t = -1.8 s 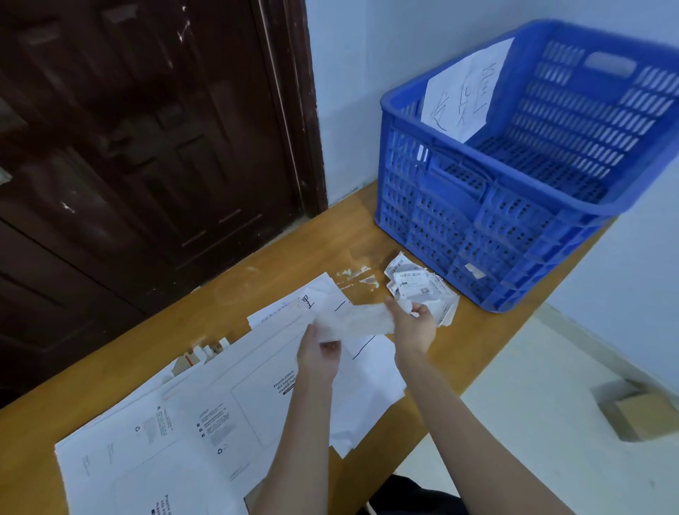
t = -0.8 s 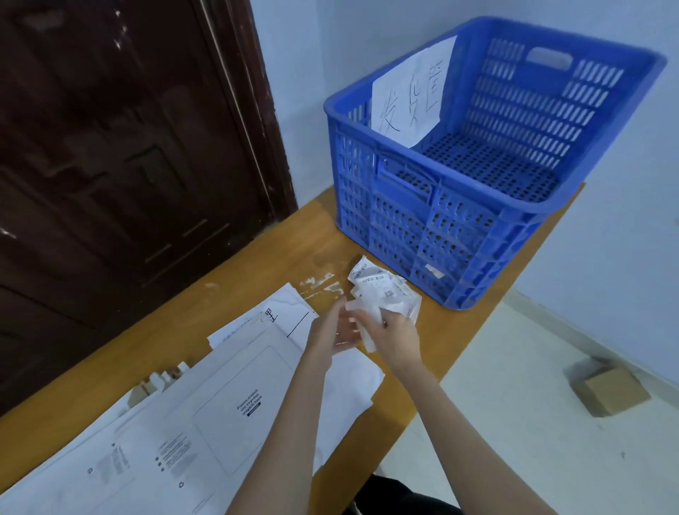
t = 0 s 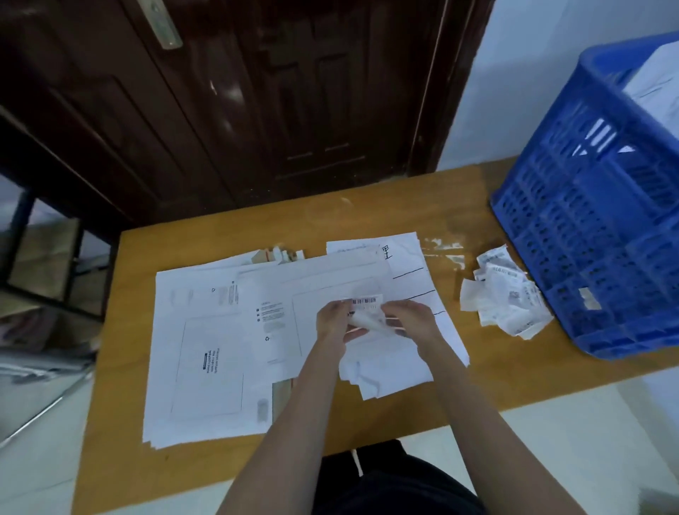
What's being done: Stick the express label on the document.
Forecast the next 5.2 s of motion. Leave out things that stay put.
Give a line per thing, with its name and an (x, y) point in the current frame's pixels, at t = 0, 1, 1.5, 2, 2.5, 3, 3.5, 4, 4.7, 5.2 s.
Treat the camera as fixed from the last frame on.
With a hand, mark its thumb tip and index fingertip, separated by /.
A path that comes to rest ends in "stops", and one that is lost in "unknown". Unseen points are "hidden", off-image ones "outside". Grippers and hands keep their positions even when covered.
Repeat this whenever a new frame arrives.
express barcode label: (367, 313) (334, 292) (334, 296) (335, 296) (333, 292) (335, 290) (331, 296) (334, 301) (340, 310) (340, 313)
left hand: (353, 305)/(356, 307) (322, 284)/(315, 290) (319, 288)/(316, 293) (317, 289)/(316, 294) (320, 288)/(310, 297) (322, 286)/(311, 298) (330, 303)/(314, 302) (320, 294)/(310, 314) (335, 325)/(318, 328) (335, 341)/(316, 322)
right hand: (381, 309)/(382, 308) (343, 283)/(352, 291) (343, 282)/(352, 293) (344, 284)/(351, 295) (337, 283)/(359, 292) (341, 282)/(363, 288) (341, 290)/(360, 290) (340, 317)/(355, 296) (349, 335)/(367, 323) (349, 340)/(367, 326)

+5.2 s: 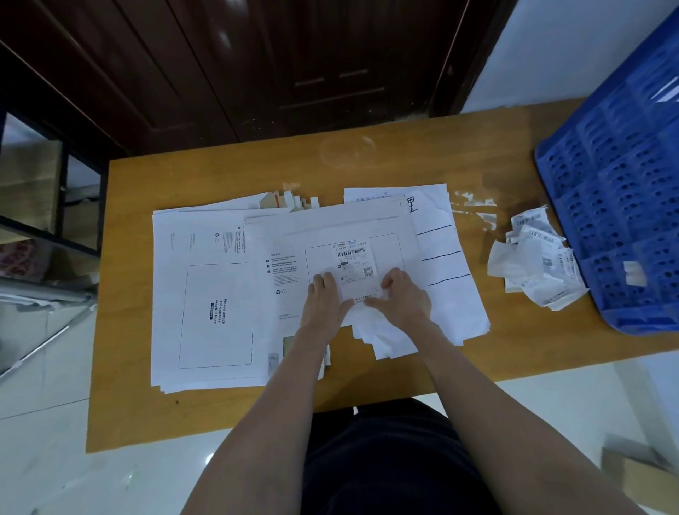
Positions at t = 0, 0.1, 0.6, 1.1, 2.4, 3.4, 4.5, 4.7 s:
express barcode label: (356, 269) (357, 270) (355, 269) (358, 271) (347, 254) hidden hidden hidden
white and orange express envelope: (334, 268) (334, 268) (334, 268) (334, 268) (330, 266) (297, 164) (336, 234) (365, 204)
left hand: (349, 298)/(330, 276) (349, 299)/(335, 273) (353, 307)/(337, 236) (348, 306)/(331, 238) (415, 224)/(387, 222) (305, 131)/(287, 92) (247, 232)/(249, 233) (261, 186)/(258, 186)
right hand: (365, 298)/(385, 285) (374, 296)/(387, 286) (381, 291)/(363, 233) (382, 300)/(375, 232) (427, 226)/(409, 244) (359, 205)/(344, 230) (416, 201)/(437, 206) (459, 170)/(479, 180)

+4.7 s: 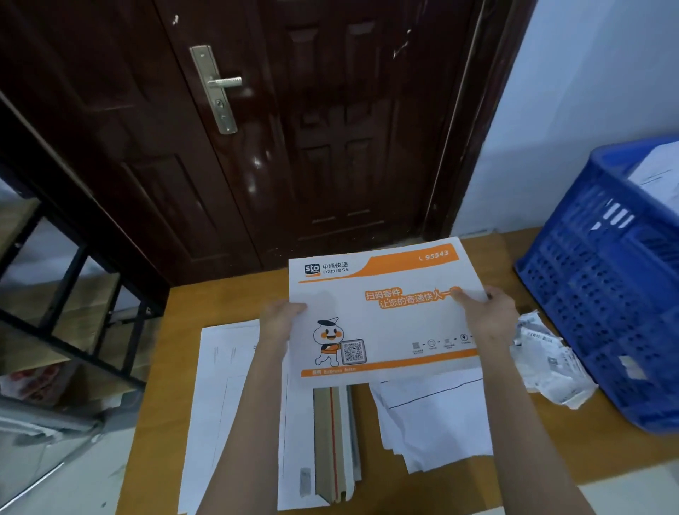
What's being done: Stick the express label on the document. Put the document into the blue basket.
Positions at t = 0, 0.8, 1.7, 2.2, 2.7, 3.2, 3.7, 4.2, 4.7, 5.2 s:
white and orange express envelope: (385, 314) outside outside outside (670, 281) (659, 289) outside outside outside hidden
left hand: (305, 304)/(303, 303) (551, 225)/(547, 216) outside (678, 245)/(654, 240) (615, 290)/(591, 286) (606, 301)/(576, 292) (646, 271)/(618, 280) outside outside (420, 498)/(388, 478)
right hand: (454, 286)/(471, 292) outside outside outside outside outside outside outside outside (459, 353)/(434, 352)

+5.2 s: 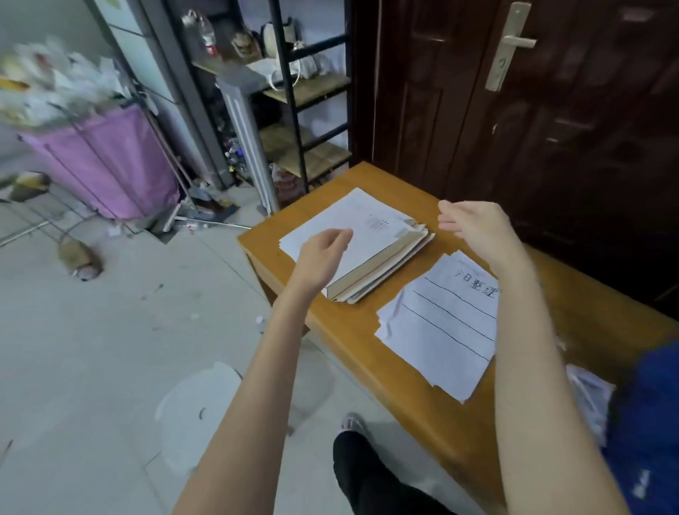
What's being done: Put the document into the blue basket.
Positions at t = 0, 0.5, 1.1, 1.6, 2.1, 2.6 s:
white express envelope with open brown flap: (359, 240) (359, 240) (344, 239) (348, 252) (350, 252) (359, 239)
left hand: (352, 227)/(352, 234) (331, 199)/(331, 209) (332, 193)/(335, 199) (330, 223)/(320, 211) (330, 226)/(319, 218) (386, 236)/(390, 204)
right hand: (438, 201)/(432, 209) (405, 196)/(398, 211) (409, 234)/(405, 240) (395, 262)/(394, 261) (394, 257)/(393, 257) (398, 228)/(397, 233)

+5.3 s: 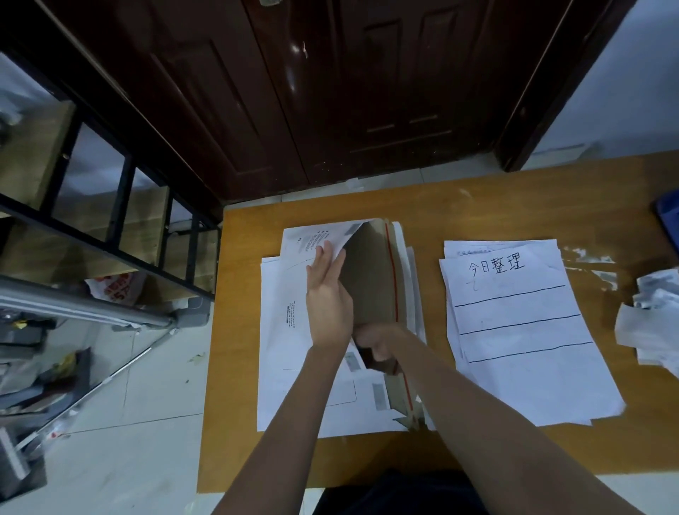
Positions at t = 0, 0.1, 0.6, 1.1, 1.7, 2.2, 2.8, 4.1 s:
white express envelope with open brown flap: (329, 299) (329, 301) (340, 303) (378, 310) (397, 321) (395, 322) (386, 325) (354, 324)
paper sheet with heading and three lines: (525, 329) (525, 329) (525, 329) (525, 329) (525, 329) (527, 338) (533, 339) (475, 307)
left hand: (336, 277)/(337, 248) (332, 278)/(331, 248) (345, 285)/(348, 257) (384, 281)/(392, 252) (425, 306)/(431, 277) (424, 310)/(430, 280) (412, 301)/(417, 266) (385, 294)/(386, 261)

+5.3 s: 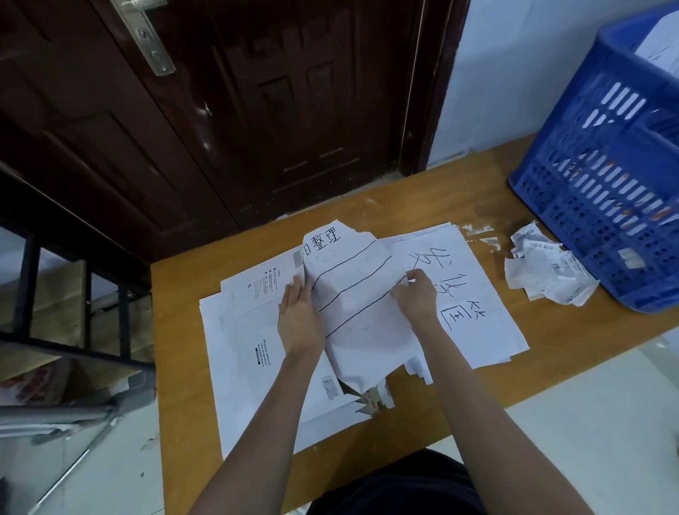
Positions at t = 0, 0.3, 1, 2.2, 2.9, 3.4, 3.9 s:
white express envelope with open brown flap: (280, 340) (280, 340) (291, 334) (294, 332) (308, 328) stops
left hand: (303, 304)/(303, 272) (303, 305)/(300, 273) (311, 300)/(307, 262) (314, 296)/(311, 264) (326, 287)/(320, 256) (325, 287)/(318, 256) (318, 290)/(318, 259)
right hand: (401, 287)/(401, 279) (390, 297)/(397, 266) (354, 369)/(342, 370) (344, 353)/(328, 320) (343, 341)/(328, 307) (340, 330)/(332, 322) (333, 340)/(319, 295)

